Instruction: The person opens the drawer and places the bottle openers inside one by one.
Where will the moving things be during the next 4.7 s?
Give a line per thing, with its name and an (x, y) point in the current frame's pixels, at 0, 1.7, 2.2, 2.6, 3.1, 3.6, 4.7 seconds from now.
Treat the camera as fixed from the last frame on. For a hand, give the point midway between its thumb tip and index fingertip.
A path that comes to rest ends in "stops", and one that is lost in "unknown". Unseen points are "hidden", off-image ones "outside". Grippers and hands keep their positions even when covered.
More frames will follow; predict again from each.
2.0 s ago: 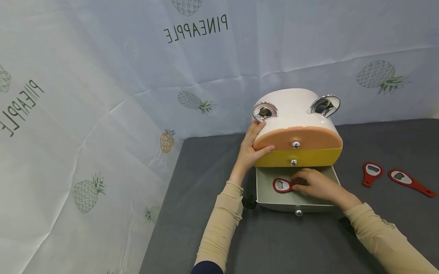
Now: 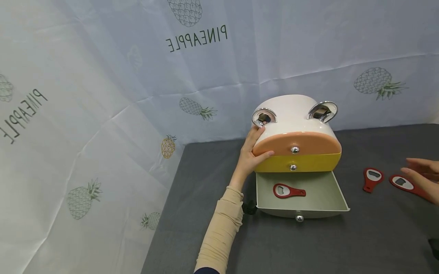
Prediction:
red bottle opener: (409, 186) hidden hidden hidden (407, 171) (401, 162) (329, 180)

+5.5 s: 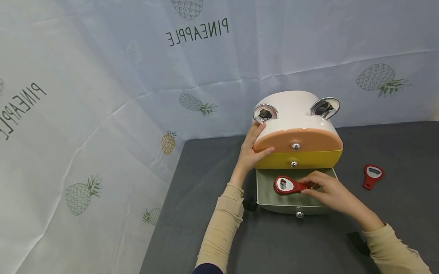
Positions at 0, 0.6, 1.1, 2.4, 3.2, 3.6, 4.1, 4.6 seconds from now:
red bottle opener: (292, 186) (291, 193) (291, 195) stops
right hand: (302, 191) (300, 197) (301, 199) (302, 199) (306, 187) (333, 173) (372, 162) (382, 161)

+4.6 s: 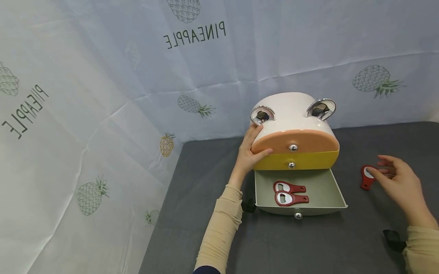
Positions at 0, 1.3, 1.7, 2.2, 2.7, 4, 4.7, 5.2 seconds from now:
red bottle opener: (368, 176) (368, 175) (371, 176) (373, 176) (373, 178) (374, 168) (327, 179) (293, 187)
right hand: (378, 161) (379, 172) (391, 178) (392, 188) (394, 189) (394, 176) (342, 186) (306, 193)

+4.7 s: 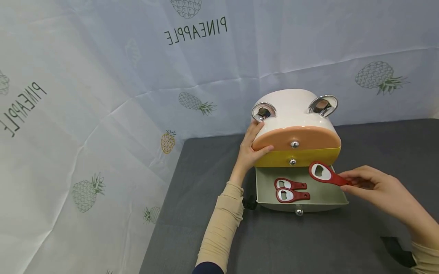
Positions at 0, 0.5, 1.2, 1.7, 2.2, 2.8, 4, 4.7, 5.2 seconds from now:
red bottle opener: (289, 184) (289, 184) (289, 184) (289, 184) (289, 184) (289, 184) (289, 184) (286, 172) hidden
red bottle opener: (329, 176) (294, 184) (294, 189) (293, 188) (293, 193) (293, 193) (293, 193) (290, 180) (289, 174)
green drawer with silver knob: (299, 192) (299, 192) (299, 192) (299, 192) (299, 192) (299, 192) (299, 191) (296, 183) (295, 179)
right hand: (344, 183) (307, 190) (305, 186) (303, 186) (301, 181) (303, 208) (305, 214) (300, 198) (298, 189)

